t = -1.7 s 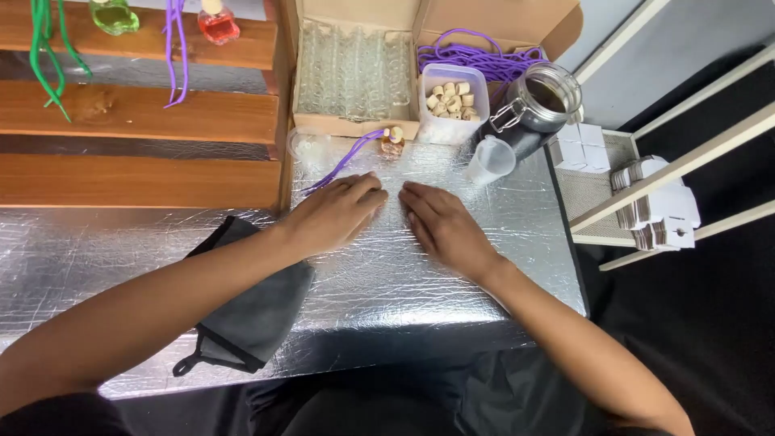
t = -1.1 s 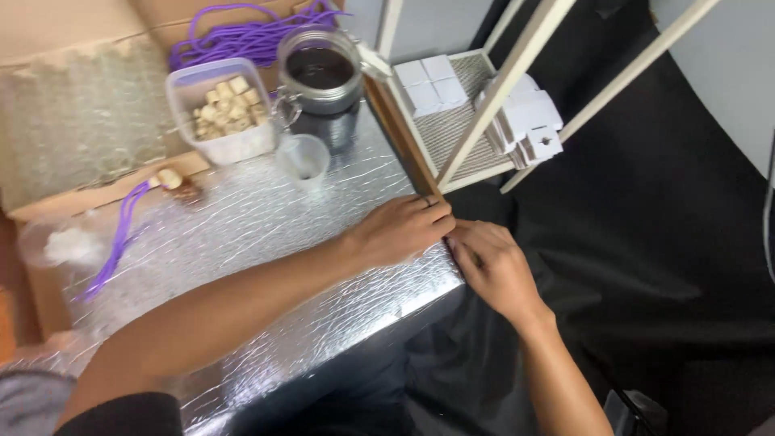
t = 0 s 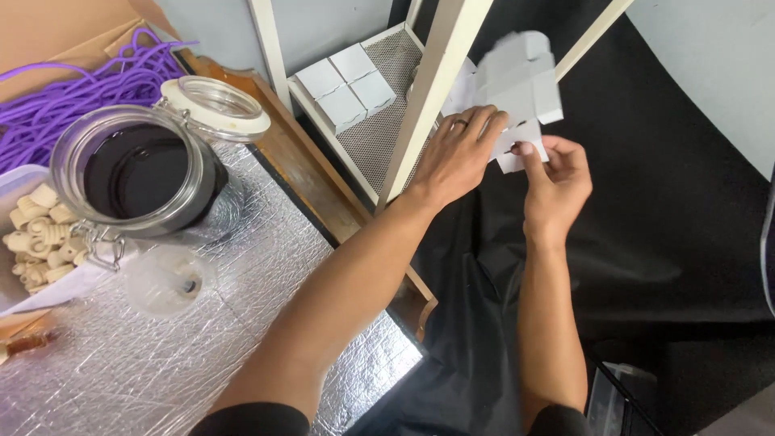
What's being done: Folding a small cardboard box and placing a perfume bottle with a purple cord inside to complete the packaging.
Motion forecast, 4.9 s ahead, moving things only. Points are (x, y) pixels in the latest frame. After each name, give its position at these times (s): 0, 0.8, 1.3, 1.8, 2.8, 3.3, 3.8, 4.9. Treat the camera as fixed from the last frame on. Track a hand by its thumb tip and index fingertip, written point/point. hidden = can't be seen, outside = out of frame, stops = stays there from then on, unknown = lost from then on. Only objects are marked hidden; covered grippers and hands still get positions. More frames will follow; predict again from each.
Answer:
small folding cardboard box: (518, 94) (595, 360) outside outside outside outside outside outside
left hand: (485, 142)/(505, 115) (549, 306)/(569, 315) outside outside outside outside outside outside
right hand: (521, 143)/(537, 137) (645, 429)/(636, 385) outside/(250, 408) outside outside outside outside outside

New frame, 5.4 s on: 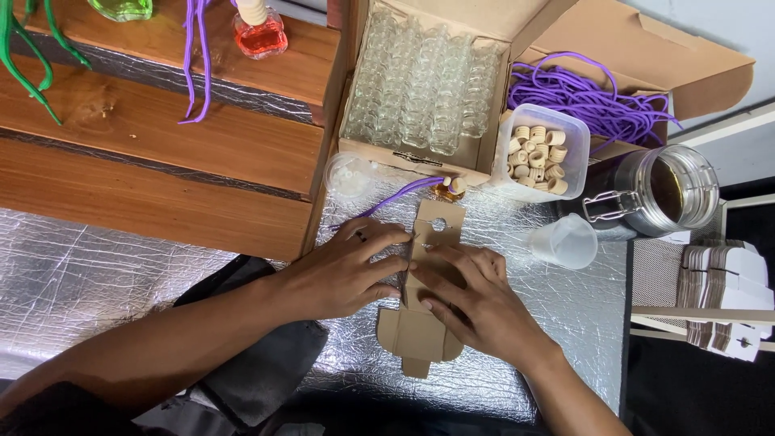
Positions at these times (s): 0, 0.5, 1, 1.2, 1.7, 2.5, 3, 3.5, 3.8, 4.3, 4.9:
left hand: (395, 293)/(409, 268) (405, 292)/(405, 266) (409, 289)/(402, 270) (409, 290)/(402, 268) (410, 290)/(422, 241) (409, 292)/(418, 275) stops
right hand: (424, 307)/(411, 272) (426, 309)/(412, 277) (425, 306)/(418, 293) (425, 306)/(418, 293) (425, 304)/(415, 286) (484, 280)/(481, 278) (474, 288)/(463, 269) (461, 309)/(459, 271) (460, 312)/(460, 263) (455, 305)/(457, 257) (454, 303)/(464, 246)

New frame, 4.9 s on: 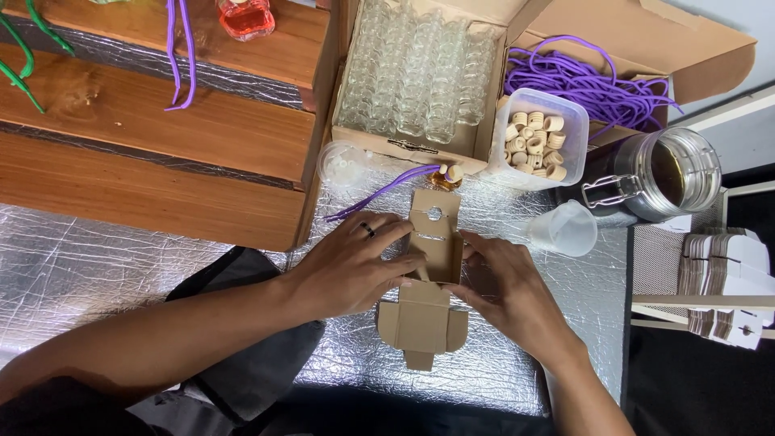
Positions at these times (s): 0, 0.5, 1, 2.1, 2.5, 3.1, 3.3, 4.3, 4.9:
left hand: (407, 281)/(414, 268) (404, 278)/(416, 227) (399, 276)/(418, 234) (399, 275)/(416, 225) (399, 274)/(421, 231) (402, 275)/(417, 246) (396, 274)/(417, 241) (403, 276)/(415, 242) (397, 274)/(413, 233)
right hand: (452, 293)/(461, 234) (447, 292)/(455, 231) (442, 292)/(451, 236) (444, 292)/(457, 238) (445, 293)/(458, 236) (444, 290)/(441, 252) (442, 295)/(443, 248) (437, 289)/(433, 248) (434, 293)/(415, 248)

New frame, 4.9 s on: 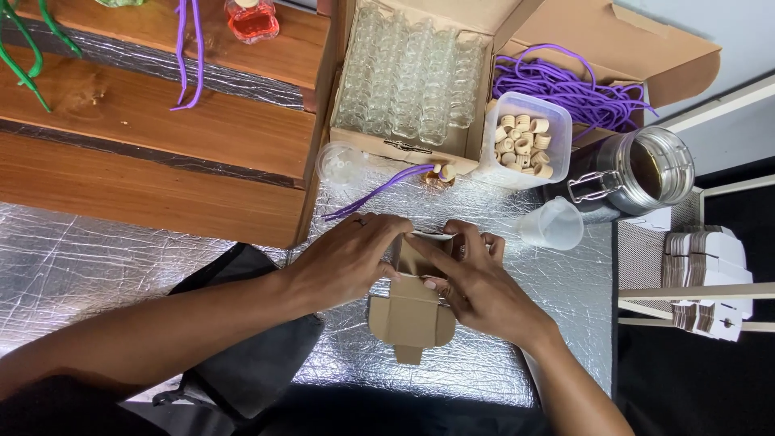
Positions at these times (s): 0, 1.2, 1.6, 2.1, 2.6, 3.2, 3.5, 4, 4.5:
small folding cardboard box: (417, 282) (425, 290) (425, 291) (426, 286) (437, 262) (436, 225) (432, 224) (425, 234) (427, 238)
left hand: (395, 270)/(410, 230) (397, 323)/(407, 260) (396, 325)/(407, 259) (396, 326)/(410, 257) (399, 295)/(395, 263) (392, 269)/(410, 222) (392, 265)/(410, 219) (392, 248)/(401, 232) (395, 246)/(397, 209)
right hand: (432, 288)/(413, 244) (417, 323)/(412, 272) (413, 338)/(407, 272) (417, 370)/(402, 320) (424, 317)/(418, 306) (460, 282)/(482, 266) (451, 278)/(457, 230) (461, 259)/(450, 240) (460, 259)/(461, 244)

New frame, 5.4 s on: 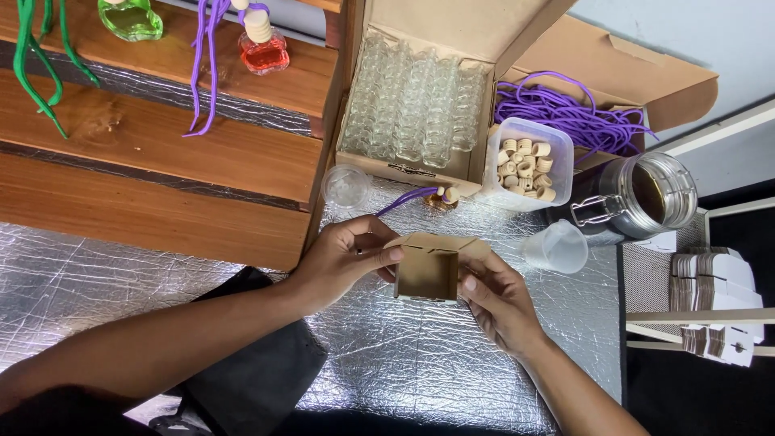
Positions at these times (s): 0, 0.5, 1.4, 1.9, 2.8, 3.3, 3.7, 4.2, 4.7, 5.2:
small folding cardboard box: (429, 266) (441, 252) (438, 252) (437, 249) (434, 248) (430, 260) (424, 266) (424, 268) (426, 256) (421, 230)
left hand: (402, 255)/(401, 248) (407, 299)/(407, 234) (404, 292)/(402, 241) (401, 289)/(394, 230) (403, 292)/(397, 242) (399, 296)/(399, 238) (395, 295)/(404, 239) (394, 289)/(390, 282) (388, 298)/(411, 235) (385, 281)/(397, 212)
right hand: (469, 282)/(461, 254) (446, 293)/(461, 237) (445, 297)/(462, 242) (447, 296)/(471, 248) (452, 292)/(466, 253) (444, 300)/(457, 257) (442, 303)/(451, 263) (437, 304)/(446, 259) (442, 309)/(450, 269) (477, 252)/(469, 222)

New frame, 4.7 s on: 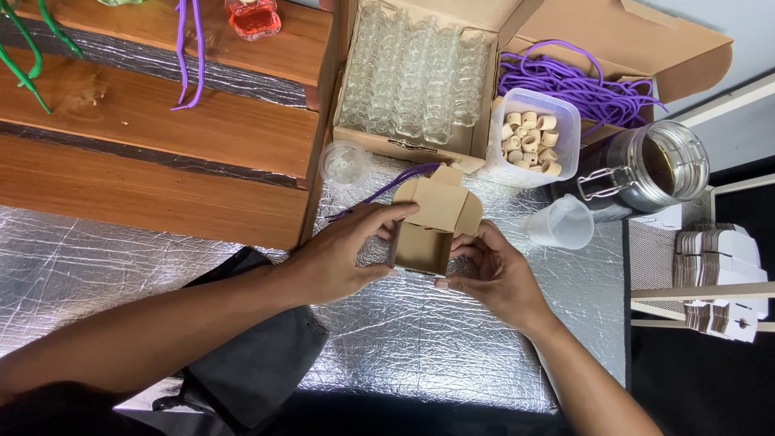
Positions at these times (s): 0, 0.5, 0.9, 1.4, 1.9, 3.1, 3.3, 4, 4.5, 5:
small folding cardboard box: (427, 234) (422, 205) (420, 203) (418, 204) (417, 201) (439, 233) (439, 235) stops
amber perfume bottle with purple cord: hidden hidden hidden hidden hidden (456, 256) (437, 255) (431, 252) (434, 262) (428, 262)
left hand: (389, 276)/(412, 211) (385, 259)/(396, 186) (387, 258)/(395, 184) (390, 260)/(393, 182) (391, 256)/(391, 181) (399, 283)/(426, 219) (397, 283)/(422, 222) (396, 282)/(421, 220) (393, 284)/(426, 262) (392, 282)/(424, 260)
right hand: (443, 287)/(452, 247) (479, 228)/(472, 197) (460, 234)/(447, 196) (458, 219)/(461, 200) (461, 224)/(453, 183) (471, 278)/(467, 260) (458, 276)/(454, 261) (434, 274)/(433, 253) (444, 282)/(449, 270) (435, 290)/(433, 270)

